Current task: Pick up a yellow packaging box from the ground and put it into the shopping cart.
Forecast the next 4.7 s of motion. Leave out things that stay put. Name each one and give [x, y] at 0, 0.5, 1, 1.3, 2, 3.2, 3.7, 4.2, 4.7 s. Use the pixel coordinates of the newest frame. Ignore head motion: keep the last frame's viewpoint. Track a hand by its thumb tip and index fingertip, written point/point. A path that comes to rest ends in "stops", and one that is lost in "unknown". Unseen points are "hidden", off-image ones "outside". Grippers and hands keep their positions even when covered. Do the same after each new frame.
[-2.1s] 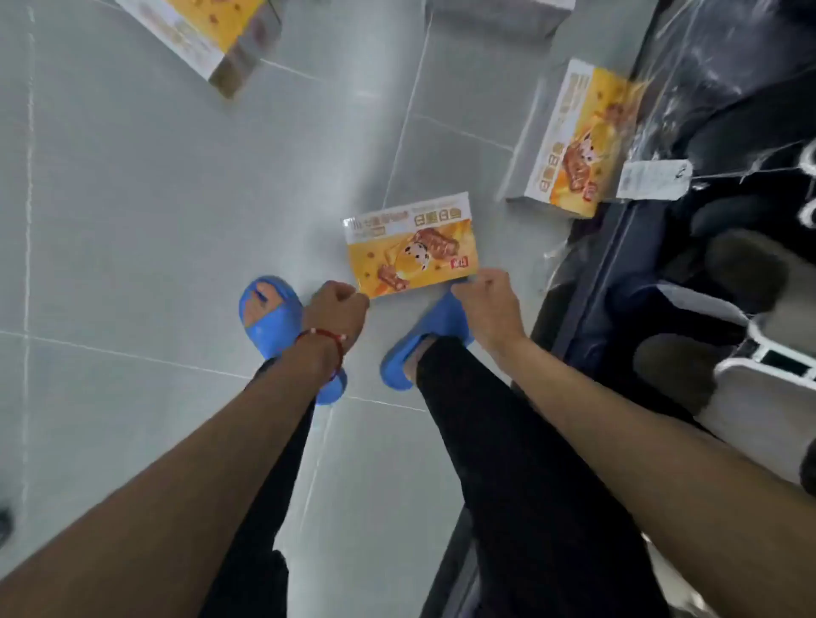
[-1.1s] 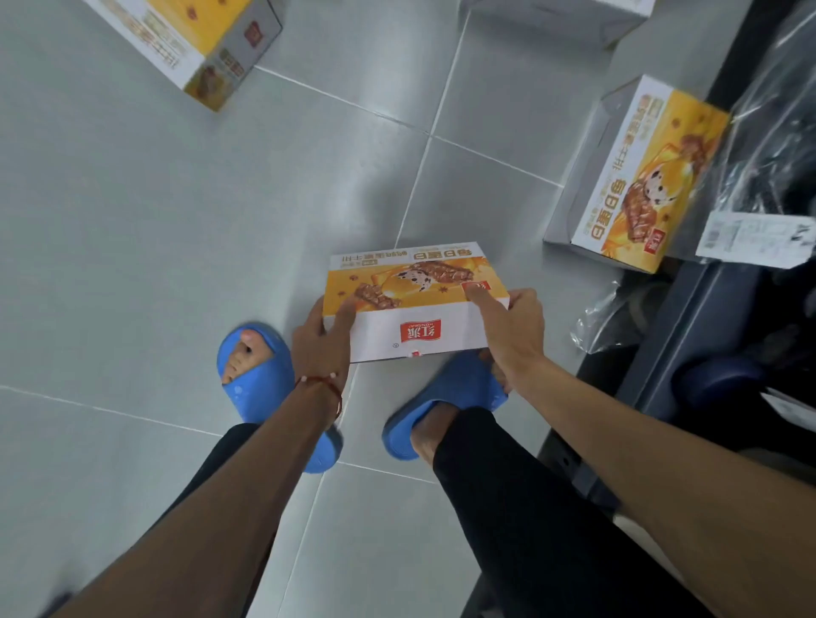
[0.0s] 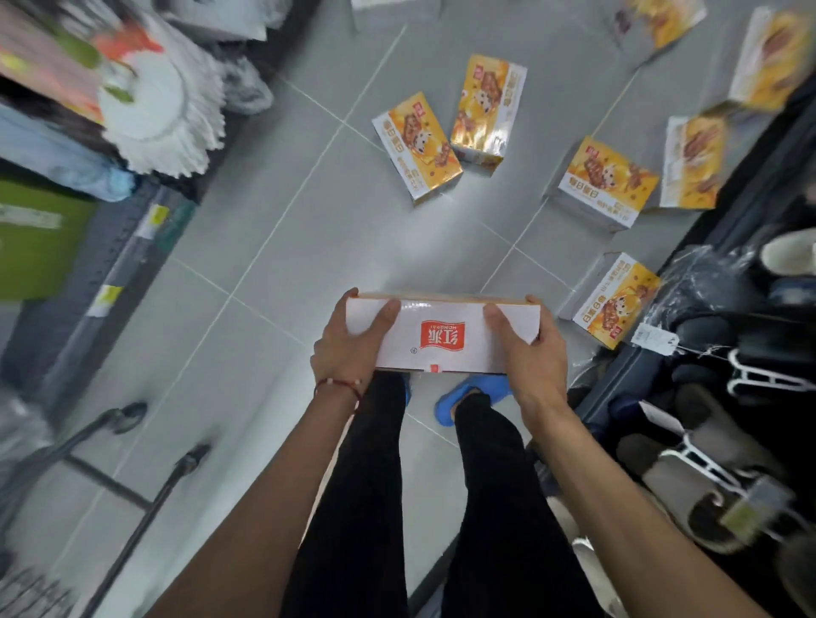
yellow and white snack box: [442, 334] [302, 444] outside outside outside outside outside outside outside
left hand: [389, 300]/[358, 290] [162, 474]/[145, 440] outside outside outside outside outside outside outside
right hand: [494, 308]/[523, 295] [359, 371]/[402, 299] outside/[15, 614] outside outside outside outside outside outside

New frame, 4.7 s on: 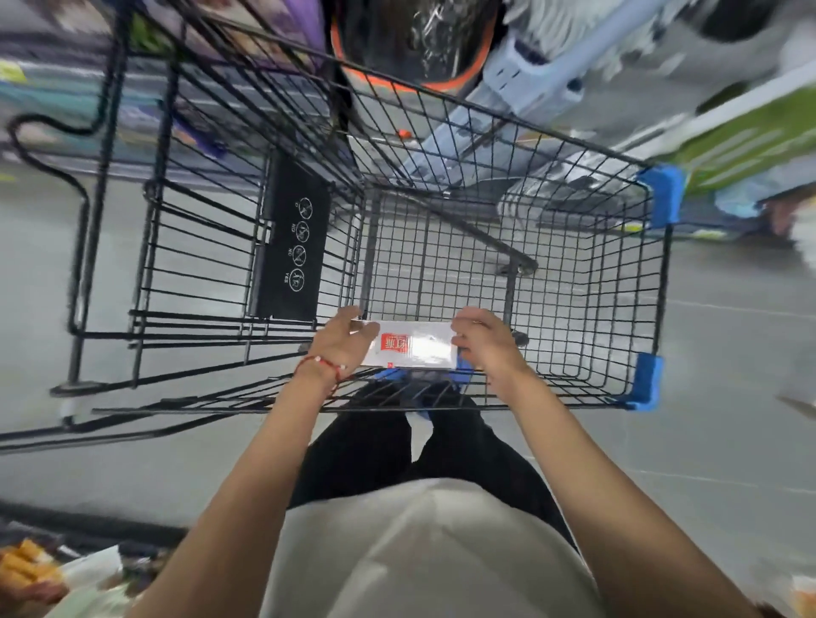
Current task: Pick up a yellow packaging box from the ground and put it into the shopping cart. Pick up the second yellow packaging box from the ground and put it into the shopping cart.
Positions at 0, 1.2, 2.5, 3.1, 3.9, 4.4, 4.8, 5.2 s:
left hand: [377, 322]/[366, 311] [815, 581]/outside outside outside outside outside outside outside
right hand: [453, 322]/[452, 317] outside outside outside outside outside outside outside

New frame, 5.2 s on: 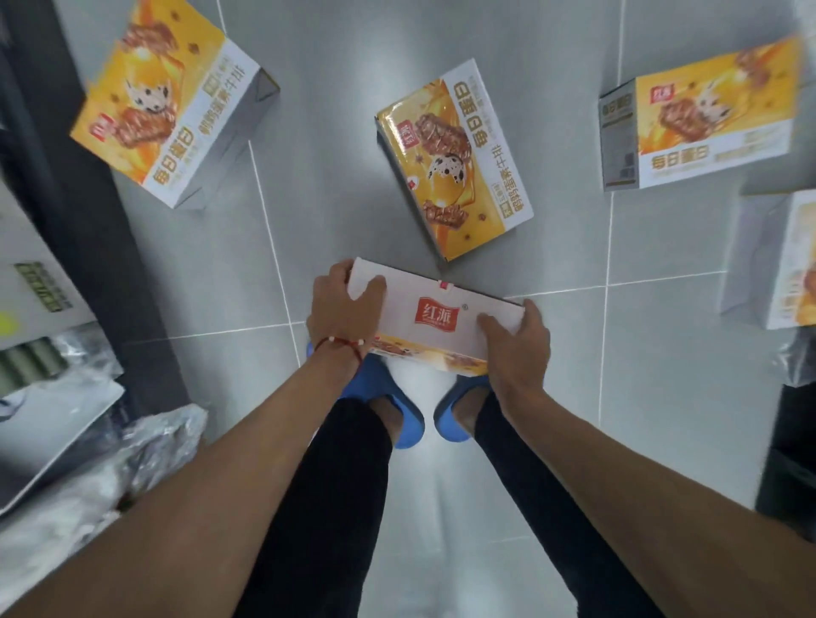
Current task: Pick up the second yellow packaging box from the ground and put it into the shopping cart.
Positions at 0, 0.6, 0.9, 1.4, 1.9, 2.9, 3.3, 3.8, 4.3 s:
yellow and white snack box: [433, 317] [369, 459] hidden hidden hidden hidden outside outside outside
left hand: [375, 276]/[356, 261] [108, 455]/[49, 384] unknown
right hand: [482, 309]/[501, 302] [499, 515]/[608, 415] unknown

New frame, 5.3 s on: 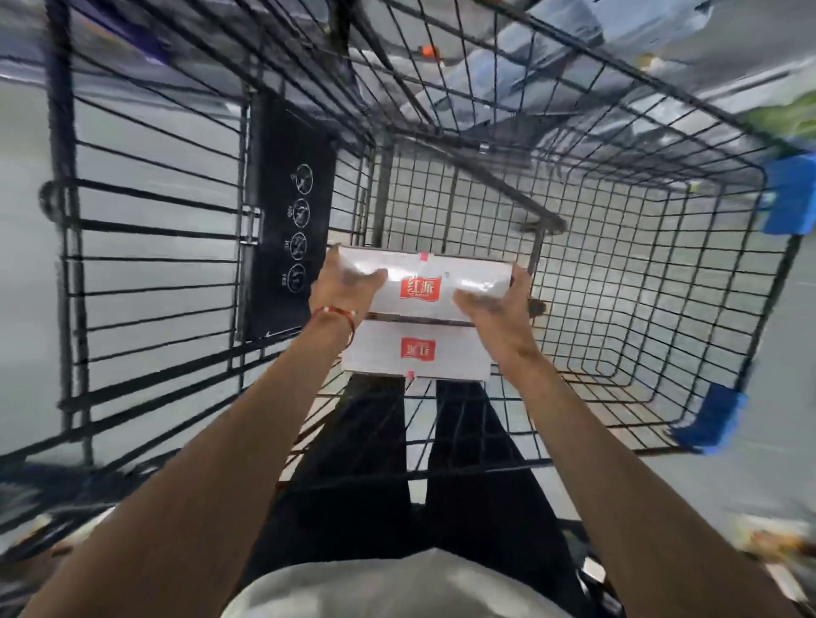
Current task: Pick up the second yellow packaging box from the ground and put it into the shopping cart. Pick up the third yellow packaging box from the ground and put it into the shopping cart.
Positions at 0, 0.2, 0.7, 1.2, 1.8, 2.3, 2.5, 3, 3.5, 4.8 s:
left hand: [391, 268]/[345, 250] [383, 280]/[337, 264] [387, 285]/[345, 268] [375, 318]/[357, 292] [711, 542]/[735, 527] outside outside outside outside outside
right hand: [459, 302]/[496, 272] [455, 306]/[491, 276] [456, 311]/[488, 278] [498, 354]/[498, 339] outside outside outside outside outside outside

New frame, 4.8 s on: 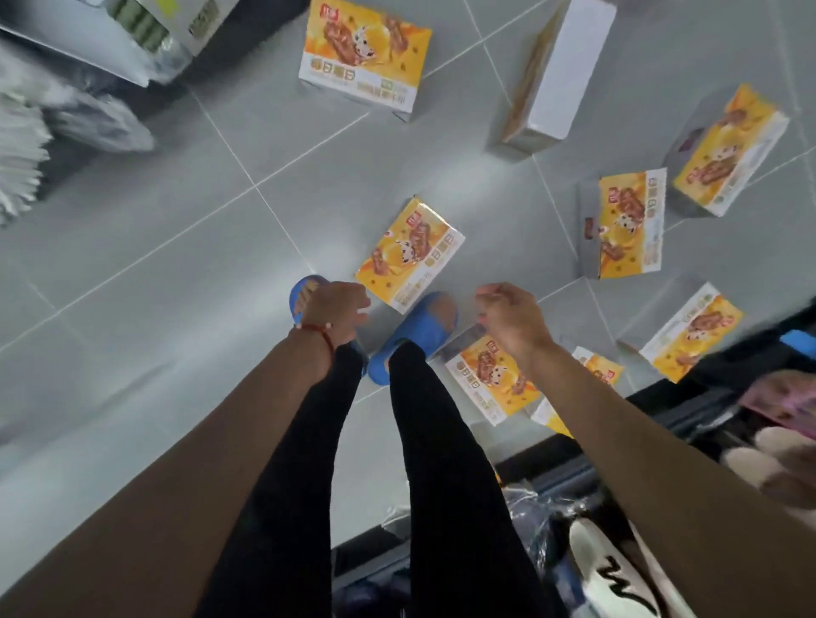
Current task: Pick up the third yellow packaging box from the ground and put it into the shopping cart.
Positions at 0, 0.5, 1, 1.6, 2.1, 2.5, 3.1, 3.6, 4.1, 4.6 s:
yellow and white snack box: [409, 255] [409, 255] [403, 258] [320, 277] [128, 336] outside hidden hidden hidden hidden
right hand: [472, 297]/[468, 298] [435, 220]/[447, 213] [395, 218]/[427, 218] [323, 249]/[381, 218] [14, 342]/[135, 203] outside unknown

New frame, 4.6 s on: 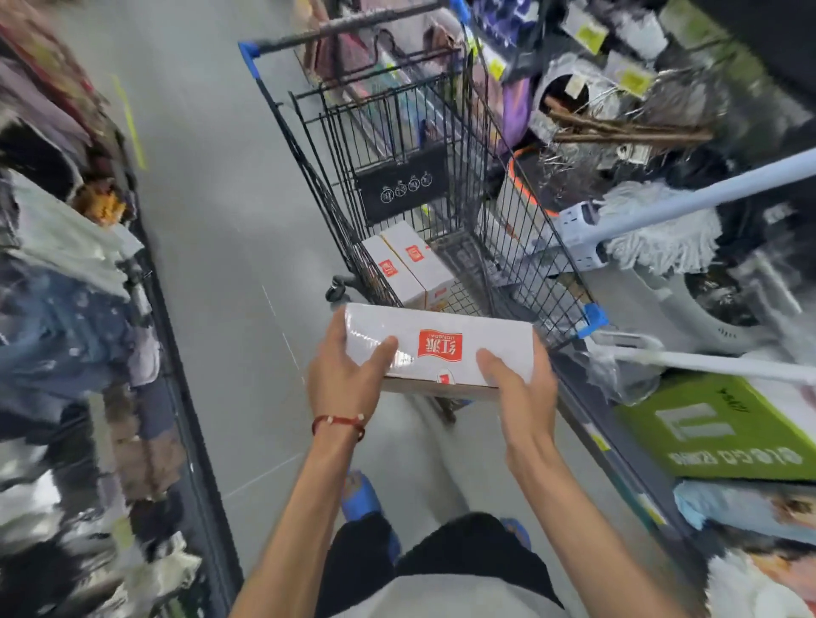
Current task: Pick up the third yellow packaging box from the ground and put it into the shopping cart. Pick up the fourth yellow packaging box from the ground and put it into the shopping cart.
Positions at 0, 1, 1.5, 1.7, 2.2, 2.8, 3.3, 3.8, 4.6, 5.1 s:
yellow and white snack box: [440, 349] [458, 188] [453, 212] [447, 230] [445, 242] [443, 243] [443, 242] [443, 242] [443, 242] hidden
left hand: [393, 341]/[364, 311] [438, 165]/[431, 143] [435, 197]/[439, 183] [432, 211]/[432, 199] [431, 222]/[428, 213] [425, 225]/[426, 217] [420, 223]/[420, 215] [418, 257]/[435, 251] [441, 544]/[464, 568] outside
right hand: [484, 357]/[511, 327] [470, 207]/[505, 220] [461, 222]/[487, 234] [455, 244]/[479, 254] [453, 254]/[478, 262] [448, 255]/[474, 261] [444, 261]/[451, 263] [428, 299]/[439, 296] [394, 617]/outside outside

